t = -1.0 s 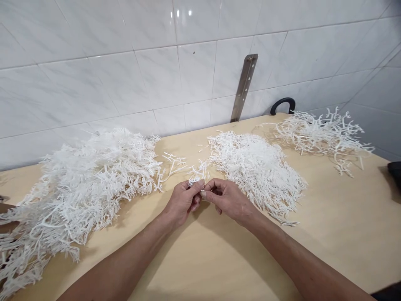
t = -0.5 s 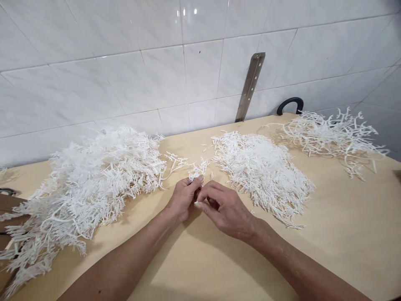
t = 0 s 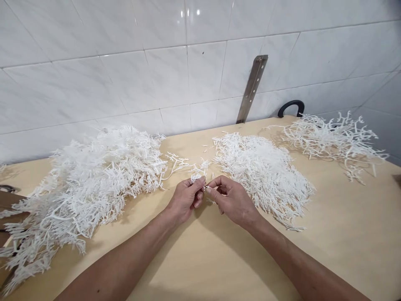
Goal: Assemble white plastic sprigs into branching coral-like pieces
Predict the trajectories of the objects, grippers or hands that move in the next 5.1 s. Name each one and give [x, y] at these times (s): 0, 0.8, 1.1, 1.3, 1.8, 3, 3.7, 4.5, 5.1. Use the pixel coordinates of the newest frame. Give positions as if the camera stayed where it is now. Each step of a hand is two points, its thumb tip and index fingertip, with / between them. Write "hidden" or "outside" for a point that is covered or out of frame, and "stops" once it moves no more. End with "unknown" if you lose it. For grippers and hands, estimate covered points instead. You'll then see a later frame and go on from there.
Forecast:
white branching plastic sprig cluster: [199, 175] [198, 173] [198, 173] [199, 173] [196, 170] [208, 179] stops
small white plastic sprig: hidden [198, 210] [211, 200] [211, 200] hidden hidden hidden hidden hidden
left hand: [209, 176]/[202, 190] [208, 177]/[201, 189] [210, 178]/[202, 187] [211, 180]/[201, 184] [205, 177]/[195, 177] [208, 191]/[212, 187] [207, 191]/[212, 194] [209, 181]/[205, 194] [209, 181]/[205, 192]
right hand: [207, 188]/[210, 192] [201, 207]/[199, 211] [231, 177]/[230, 178] [250, 168]/[248, 160] [219, 189]/[211, 188] [215, 180]/[217, 191] [212, 184]/[211, 191] [211, 186]/[208, 188] [214, 181]/[215, 186]

